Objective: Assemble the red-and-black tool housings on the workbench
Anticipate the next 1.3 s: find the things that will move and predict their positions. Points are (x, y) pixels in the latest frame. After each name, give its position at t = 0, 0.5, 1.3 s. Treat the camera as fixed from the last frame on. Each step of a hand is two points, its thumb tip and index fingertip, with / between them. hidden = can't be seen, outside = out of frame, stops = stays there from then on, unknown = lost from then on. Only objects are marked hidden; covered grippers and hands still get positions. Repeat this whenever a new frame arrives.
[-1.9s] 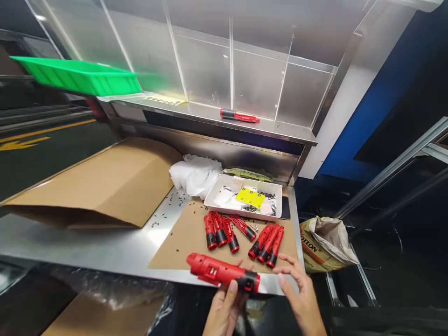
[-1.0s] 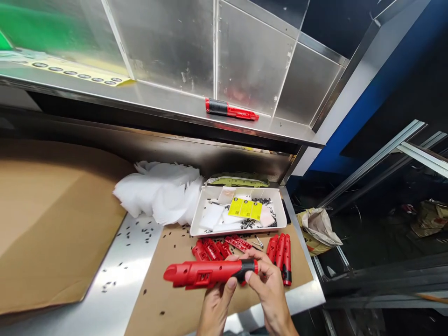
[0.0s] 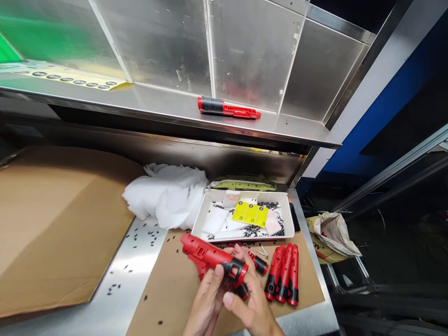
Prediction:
red-and-black tool housing: (214, 259) (233, 237) (232, 220)
right hand: (227, 299)/(224, 263) (258, 272)/(249, 250) (253, 265)/(249, 243)

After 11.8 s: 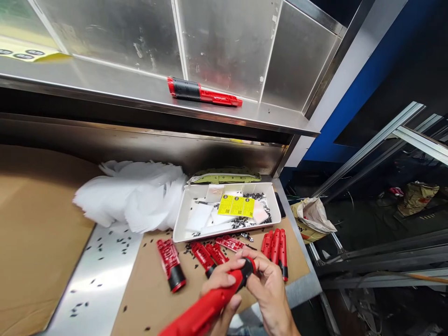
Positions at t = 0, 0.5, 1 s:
red-and-black tool housing: (209, 306) (188, 271) (195, 251)
left hand: (239, 290)/(226, 287) (187, 273)/(192, 248) (218, 255)/(219, 236)
right hand: (242, 272)/(234, 271) (247, 278)/(241, 284) (239, 293)/(230, 266)

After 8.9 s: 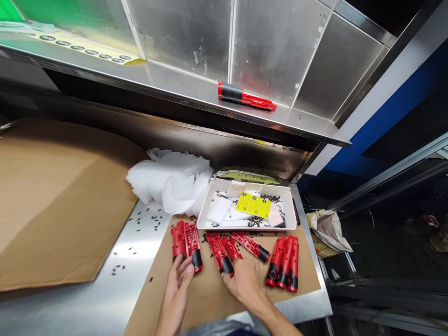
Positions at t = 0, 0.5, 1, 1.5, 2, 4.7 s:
red-and-black tool housing: (178, 243) (195, 242) stops
red-and-black tool housing: (220, 254) (246, 262) (224, 243) (226, 248) (227, 251) (254, 243)
small metal clipper: hidden hidden (275, 268) (277, 260) (284, 263) hidden
left hand: (193, 260)/(181, 254) (241, 267)/(245, 237) (249, 248)/(222, 226) (256, 251)/(237, 234) (257, 249)/(235, 231) (265, 242)/(256, 222)
right hand: (227, 275)/(232, 273) (261, 286)/(254, 296) (257, 261)/(259, 274) (263, 253)/(262, 262) (270, 255)/(266, 258) (270, 298)/(260, 271)

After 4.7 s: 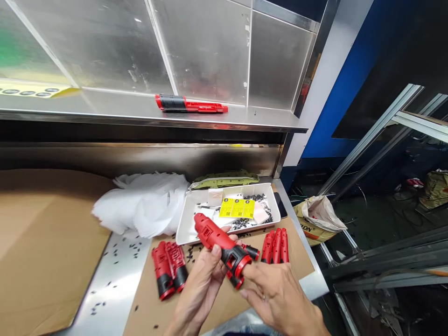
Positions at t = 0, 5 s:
red-and-black tool housing: (222, 246) (223, 269)
left hand: (223, 242)/(225, 225) (212, 256)/(220, 244)

